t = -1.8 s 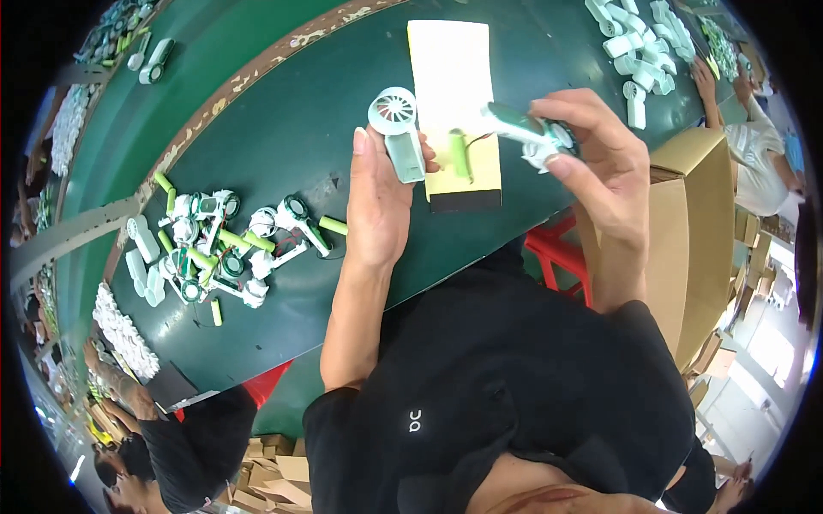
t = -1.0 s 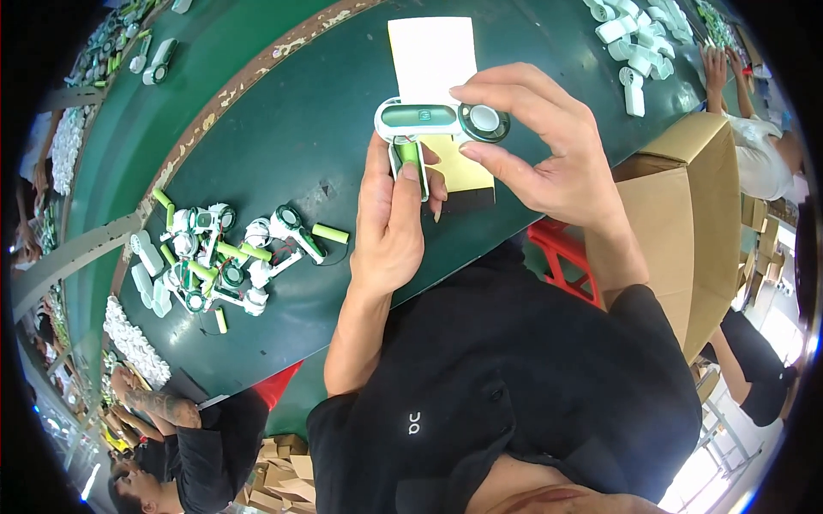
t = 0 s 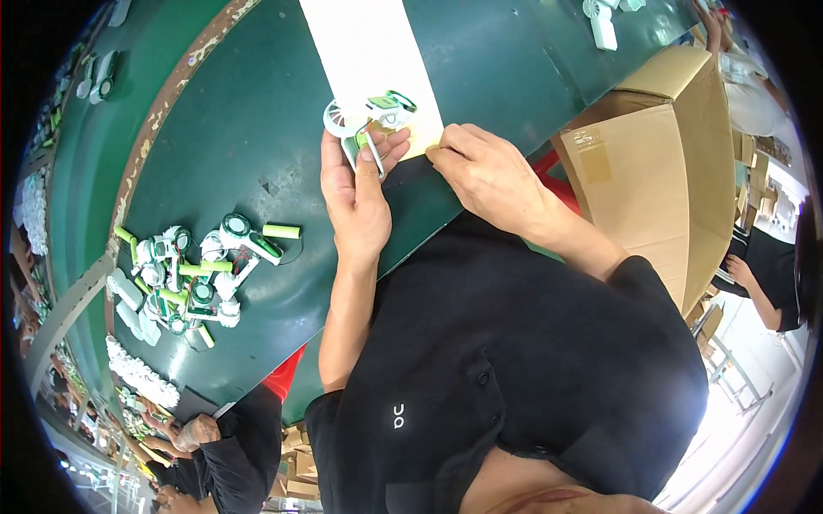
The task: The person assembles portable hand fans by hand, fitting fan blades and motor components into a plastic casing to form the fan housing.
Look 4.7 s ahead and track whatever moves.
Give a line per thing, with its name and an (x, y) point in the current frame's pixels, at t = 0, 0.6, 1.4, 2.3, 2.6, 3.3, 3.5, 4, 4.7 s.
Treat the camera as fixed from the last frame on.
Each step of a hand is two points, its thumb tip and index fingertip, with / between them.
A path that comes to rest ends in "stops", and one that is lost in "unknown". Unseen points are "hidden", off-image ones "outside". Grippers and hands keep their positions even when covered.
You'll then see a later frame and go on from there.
mint fan casing: (350, 134) (343, 142) (315, 86) (326, 117) (320, 118) (314, 111) (319, 108) (314, 126) (322, 144)
fan motor assembly with battery: (390, 109) (390, 139) (359, 70) hidden hidden hidden hidden (343, 103) (370, 119)
yellow backing sheet: (375, 71) (374, 137) stops
black foam pad: (437, 170) (437, 183) (542, 272) (348, 145) (339, 143) (336, 133) (332, 136) (322, 143) (325, 161)
left hand: (367, 141)/(365, 117) (368, 152)/(344, 108) (326, 102)/(313, 61) (353, 147)/(312, 88) (353, 146)/(304, 89) (337, 133)/(306, 88) (337, 135)/(310, 89) (327, 143)/(326, 108) (327, 155)/(329, 124)
right hand: (445, 166)/(440, 153) (457, 172)/(459, 162) (558, 275)/(550, 259) (370, 126)/(378, 121) (359, 123)/(362, 125) (342, 121)/(338, 120) (341, 128)/(340, 125) (382, 61)/(386, 48) (368, 88)/(359, 86)

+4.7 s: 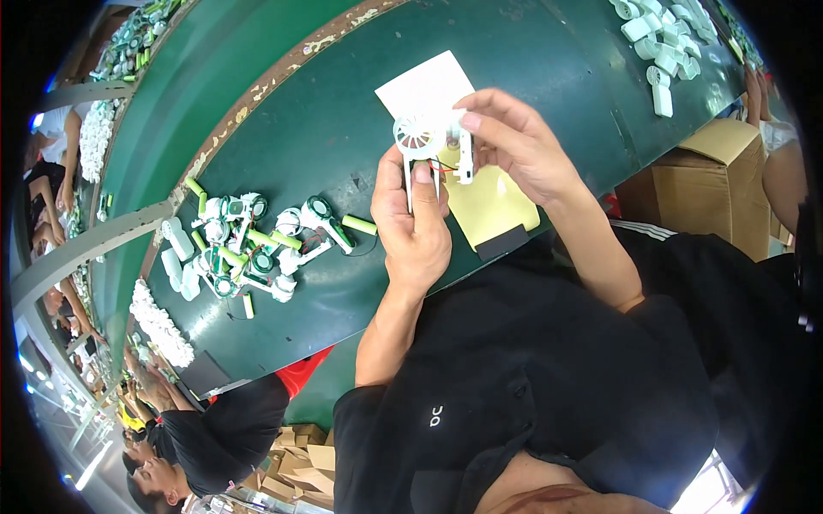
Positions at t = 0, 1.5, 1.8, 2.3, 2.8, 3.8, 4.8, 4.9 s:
mint fan casing: (419, 154) (408, 132) (407, 130) (404, 135) (402, 143) (464, 157) (482, 165) (476, 161)
fan motor assembly with battery: (462, 144) (456, 143) (460, 137) (452, 127) (448, 136) (486, 164) hidden hidden
left hand: (423, 164)/(427, 139) (424, 144)/(430, 116) (426, 150)/(432, 121) (404, 150)/(409, 111) (410, 156)/(384, 107) (475, 183)/(460, 134) (484, 200)/(445, 157) (480, 199)/(446, 159)
right hand: (466, 116)/(456, 114) (468, 170)/(464, 105) (469, 163)/(465, 98) (462, 140)/(452, 87) (457, 143)/(442, 93) (467, 103)/(458, 118) (511, 78)/(482, 117) (486, 81)/(483, 122)

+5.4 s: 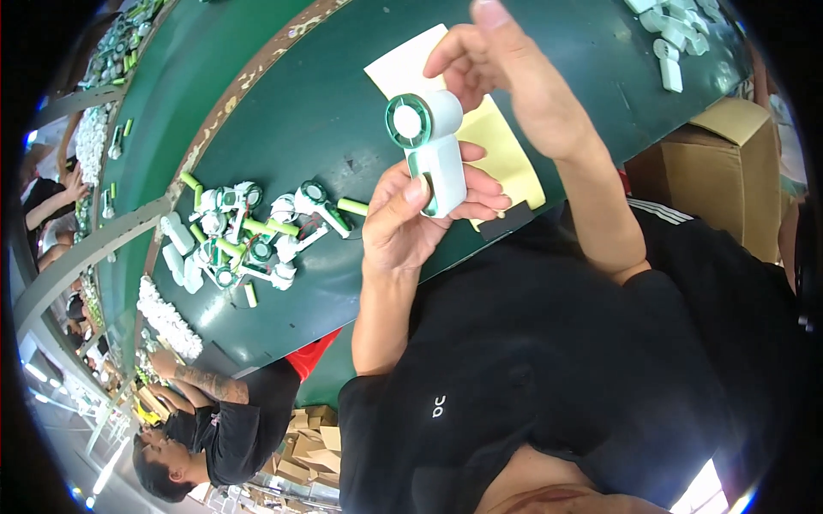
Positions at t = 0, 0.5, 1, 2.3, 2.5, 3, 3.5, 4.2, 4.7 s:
mint fan casing: (438, 149) (346, 130) (255, 20) hidden hidden hidden hidden hidden hidden
fan motor assembly with battery: (414, 141) (319, 132) (246, 9) hidden hidden hidden hidden hidden hidden
fan motor assembly with battery: (318, 206) (318, 206) (318, 206) (330, 191) (345, 177) (465, 88) (560, 52) hidden hidden
mint fan casing: (669, 66) (669, 66) (669, 66) (669, 66) (669, 66) (669, 66) (669, 66) (675, 70) (644, 20)
left hand: (416, 176)/(475, 147) (331, 168)/(387, 126) (269, 21)/(274, 19) (271, 251)/(251, 239) (309, 230)/(288, 206) (420, 149)/(423, 103) (497, 45)/(500, 30) (674, 55)/(652, 43) (643, 25)/(639, 45)
right hand: (458, 24)/(430, 68) (499, 38)/(472, 93) (487, 45)/(475, 85) (337, 189)/(325, 166) (365, 175)/(342, 150) (477, 83)/(442, 39) (567, 43)/(563, 43) (569, 83)/(580, 63) (568, 80)/(581, 66)

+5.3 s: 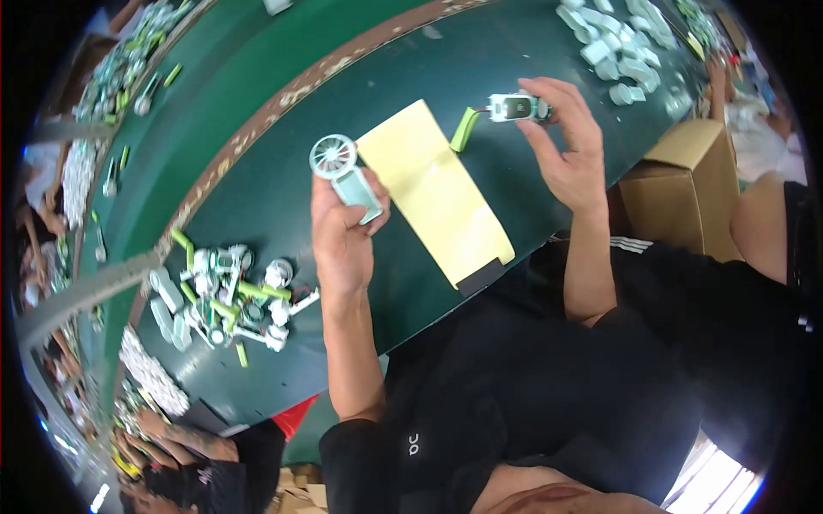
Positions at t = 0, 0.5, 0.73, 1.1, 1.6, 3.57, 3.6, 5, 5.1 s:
yellow backing sheet: (437, 197) (437, 197) (437, 197) (437, 197) (437, 197) (437, 197) (447, 186) (404, 172) (404, 172)
fan motor assembly with battery: (518, 108) (433, 160) (433, 157) (427, 165) (427, 170) (417, 189) (424, 188) (429, 189) hidden
mint fan casing: (345, 176) (384, 204) (393, 203) (403, 200) (393, 200) (395, 207) (401, 205) (402, 188) (398, 188)
black foam pad: (492, 270) (492, 270) (492, 270) (492, 270) (492, 270) (492, 270) (492, 270) (417, 218) (409, 211)
left hand: (356, 202)/(354, 146) (347, 195)/(402, 160) (388, 214)/(410, 167) (415, 229)/(397, 156) (410, 228)/(366, 153) (407, 226)/(378, 167) (410, 227)/(382, 167) (411, 213)/(366, 156) (410, 219)/(366, 152)
right hand: (525, 119)/(523, 83) (452, 162)/(418, 131) (456, 151)/(422, 120) (450, 154)/(419, 128) (456, 162)/(427, 133) (493, 240)/(483, 214) (498, 254)/(488, 230) (437, 220)/(443, 208) (426, 213)/(435, 204)

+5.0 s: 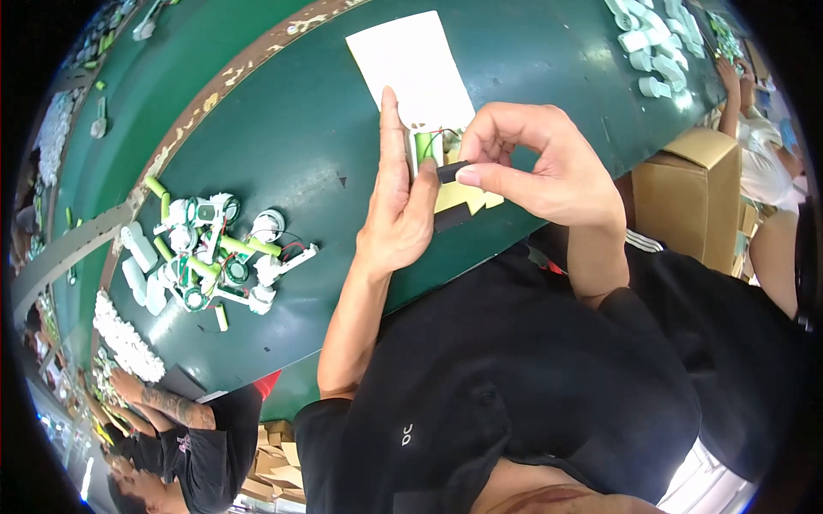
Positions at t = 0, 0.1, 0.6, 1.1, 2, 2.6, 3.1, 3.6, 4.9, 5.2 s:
fan motor assembly with battery: (451, 141) hidden hidden hidden hidden (436, 124) (420, 139) (439, 132) (384, 174) (392, 183)
mint fan casing: (423, 136) (422, 135) (413, 124) (401, 124) (378, 123) (396, 133) (384, 139) (397, 133) (353, 165) (342, 194)
black foam pad: (451, 171) (442, 162) (435, 148) (414, 143) (407, 148) (403, 151) (397, 154) (403, 155) (354, 186) (347, 215)
right hand: (469, 177)/(477, 164) (456, 166)/(467, 158) (446, 139)/(456, 137) (433, 133)/(433, 126) (407, 142)/(405, 133) (451, 102)/(448, 66) (430, 123)/(428, 106) (437, 109)/(432, 100) (389, 161)/(387, 150) (402, 163)/(382, 177)

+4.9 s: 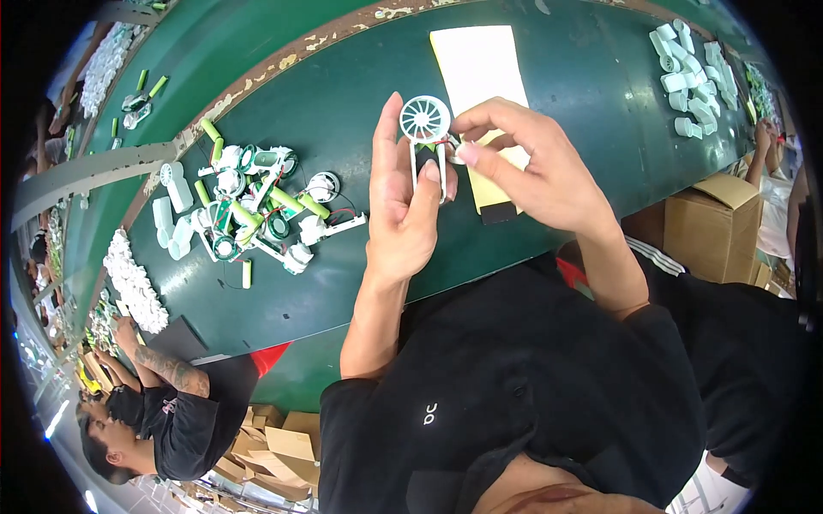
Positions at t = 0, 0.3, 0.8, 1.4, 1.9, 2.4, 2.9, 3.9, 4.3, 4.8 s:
fan motor assembly with battery: (459, 152) (458, 166) (451, 181) (482, 184) (485, 162) (495, 143) (493, 147) (491, 154) (487, 165) (487, 144)
mint fan casing: (427, 141) (417, 162) (414, 187) (407, 181) (432, 158) (441, 138) (445, 140) (444, 151) (448, 139) (445, 144)
black foam pad: (427, 159) (419, 179) (421, 204) hidden hidden hidden hidden hidden hidden hidden
left hand: (435, 157)/(393, 101) (426, 181)/(373, 113) (433, 207)/(368, 134) (421, 203)/(375, 132) (443, 171)/(407, 112) (459, 147)/(420, 97) (453, 144)/(427, 100) (443, 158)/(424, 106) (450, 141)/(461, 114) (471, 155)/(457, 119)
right hand: (468, 139)/(463, 133) (473, 148)/(447, 161) (446, 159)/(437, 191) (497, 198)/(488, 129) (494, 174)/(490, 119) (501, 158)/(496, 106) (503, 158)/(497, 111) (503, 161)/(492, 114) (501, 178)/(483, 129) (495, 157)/(491, 114)

